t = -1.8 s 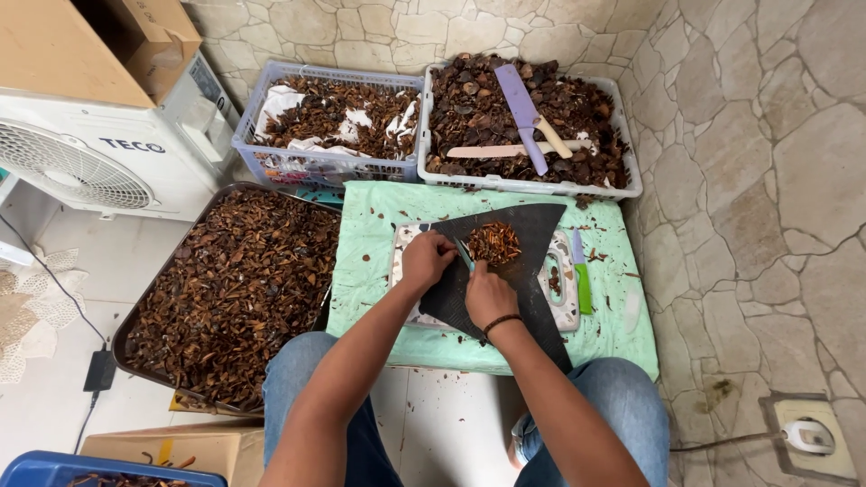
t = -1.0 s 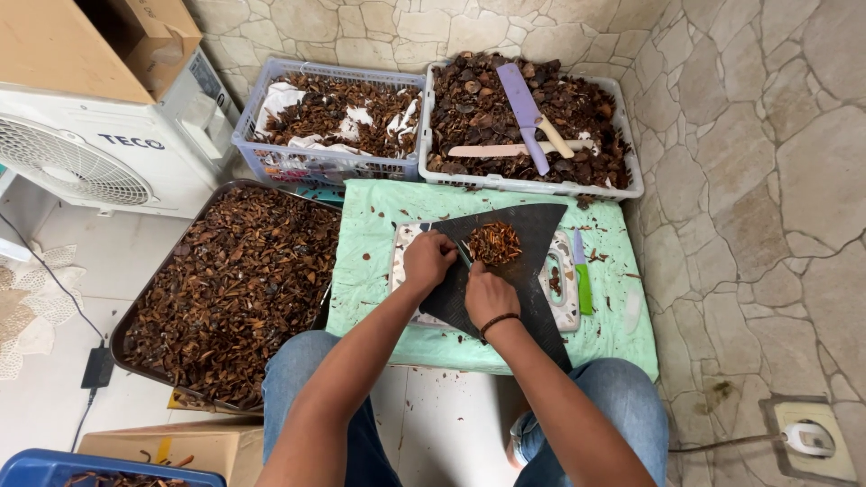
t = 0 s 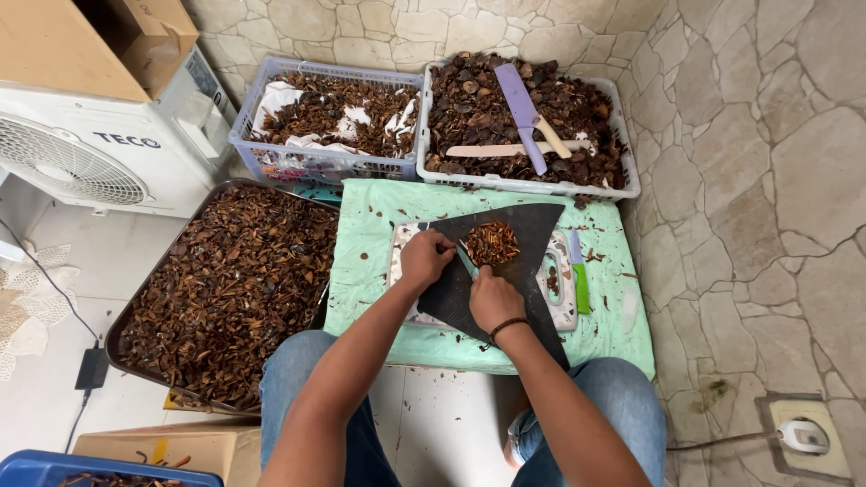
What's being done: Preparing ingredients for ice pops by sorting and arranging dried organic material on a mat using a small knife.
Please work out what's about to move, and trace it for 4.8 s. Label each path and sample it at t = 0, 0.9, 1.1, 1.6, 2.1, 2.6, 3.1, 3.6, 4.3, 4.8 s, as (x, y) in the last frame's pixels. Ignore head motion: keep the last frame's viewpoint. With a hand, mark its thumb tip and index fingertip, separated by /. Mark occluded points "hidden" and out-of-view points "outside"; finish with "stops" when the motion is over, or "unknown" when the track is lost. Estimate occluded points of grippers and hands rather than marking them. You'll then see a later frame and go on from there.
small blue knife: (467, 262) (470, 258) (469, 257) (466, 257) (487, 245) (524, 242) stops
left hand: (453, 252)/(452, 249) (453, 253)/(451, 247) (454, 252)/(454, 246) (454, 251)/(453, 246) (457, 252)/(458, 249) (439, 235)/(442, 225) (266, 263)/(255, 247) (252, 267)/(248, 258) (256, 264)/(249, 259) (250, 262)/(248, 266)
right hand: (477, 276)/(481, 284) (480, 272)/(483, 278) (478, 270)/(481, 280) (473, 277)/(478, 280) (491, 261)/(497, 269) (528, 255)/(534, 259) (524, 260)/(535, 256) (518, 260)/(532, 254) stops

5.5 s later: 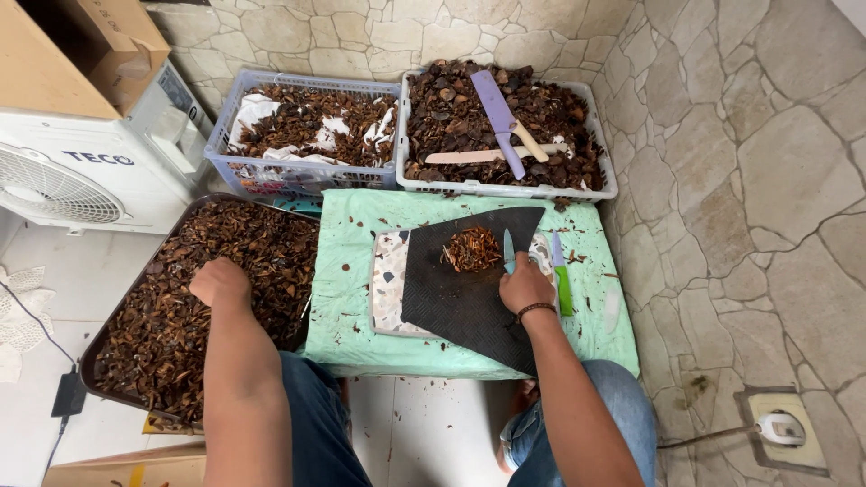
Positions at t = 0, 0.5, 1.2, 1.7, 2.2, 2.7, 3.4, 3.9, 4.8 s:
small blue knife: (509, 253) (514, 244) (464, 268) (459, 272) (457, 269) (451, 263) (449, 265) (454, 274) (446, 263)
dried brown peel piece: hidden hidden (418, 235) (437, 254) stops
left hand: (228, 273)/(220, 277) (242, 248)/(239, 249) (412, 248)/(421, 235) (432, 252)/(437, 249) stops
right hand: (508, 273)/(519, 261) (511, 266)/(522, 252) (472, 286)/(469, 265) (468, 289)/(469, 270) (466, 288)/(467, 272) (458, 278)/(464, 284) (457, 282)/(463, 283) (464, 291)/(473, 292) (455, 282)/(462, 282)

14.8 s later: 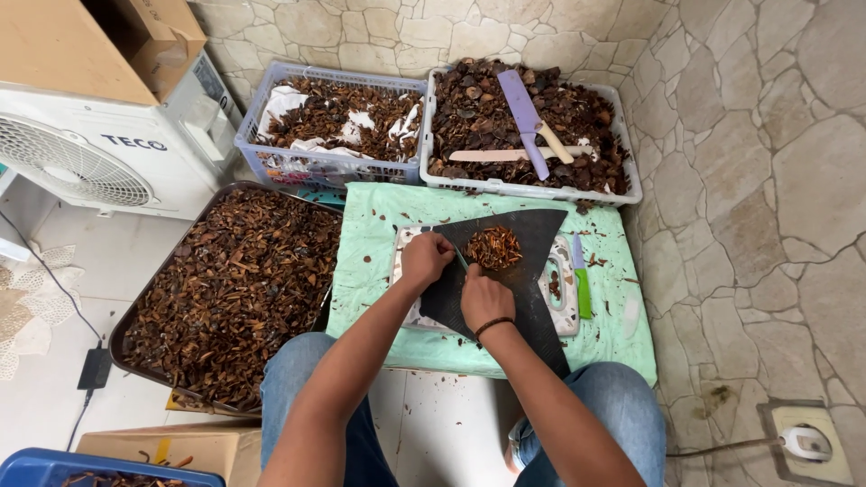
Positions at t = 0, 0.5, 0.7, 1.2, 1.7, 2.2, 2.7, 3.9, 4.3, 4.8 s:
small blue knife: (463, 260) (466, 270) (472, 266) (462, 259) (460, 260) (479, 280) (535, 245) (522, 250) stops
left hand: (451, 255)/(451, 252) (450, 254)/(451, 252) (451, 254)/(452, 251) (451, 255)/(452, 252) (451, 254)/(451, 253) (453, 254)/(453, 251) (450, 247)/(460, 232) (231, 271)/(228, 269) stops
right hand: (471, 279)/(476, 281) (476, 286)/(483, 289) (481, 283)/(487, 289) (471, 275)/(475, 281) (468, 282)/(474, 280) (491, 288)/(497, 297) (534, 259)/(541, 256) (517, 269)/(532, 256) stops

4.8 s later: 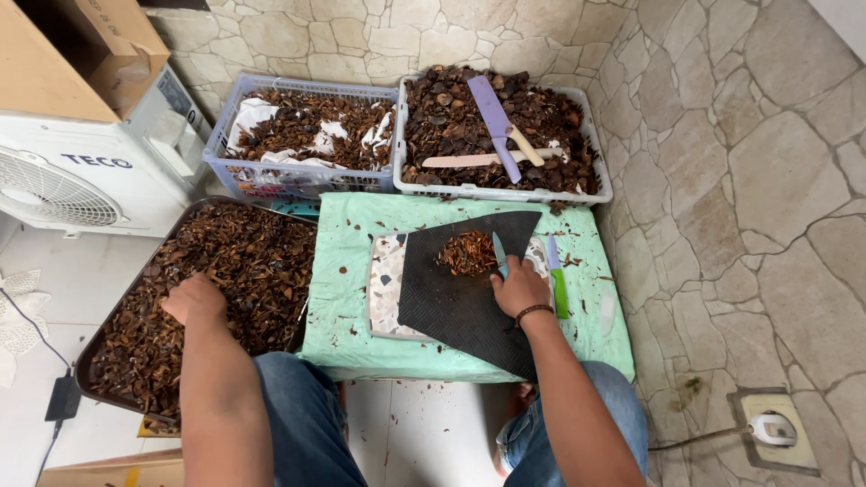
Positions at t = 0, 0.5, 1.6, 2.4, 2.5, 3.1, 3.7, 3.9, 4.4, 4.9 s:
small blue knife: (499, 256) (499, 256) (507, 246) (461, 270) (459, 270) (456, 276) (459, 271) (455, 267) (444, 266) (444, 266)
dried brown peel piece: hidden hidden (309, 217) (437, 253) (434, 250) (434, 257) (437, 261) stops
left hand: (203, 291)/(201, 292) (207, 290)/(193, 278) (318, 224)/(302, 214) (433, 257)/(434, 247) (429, 251)/(432, 242) (429, 261)/(433, 254) (431, 263)/(433, 262) (431, 267)/(431, 263) (431, 270)/(434, 263) (429, 276)/(433, 262)
right hand: (494, 276)/(510, 262) (494, 277)/(510, 261) (508, 274)/(516, 254) (472, 291)/(468, 267) (470, 290)/(468, 268) (466, 295)/(467, 275) (469, 294)/(471, 277) (463, 289)/(467, 274) (456, 285)/(452, 265) (453, 284)/(451, 264)

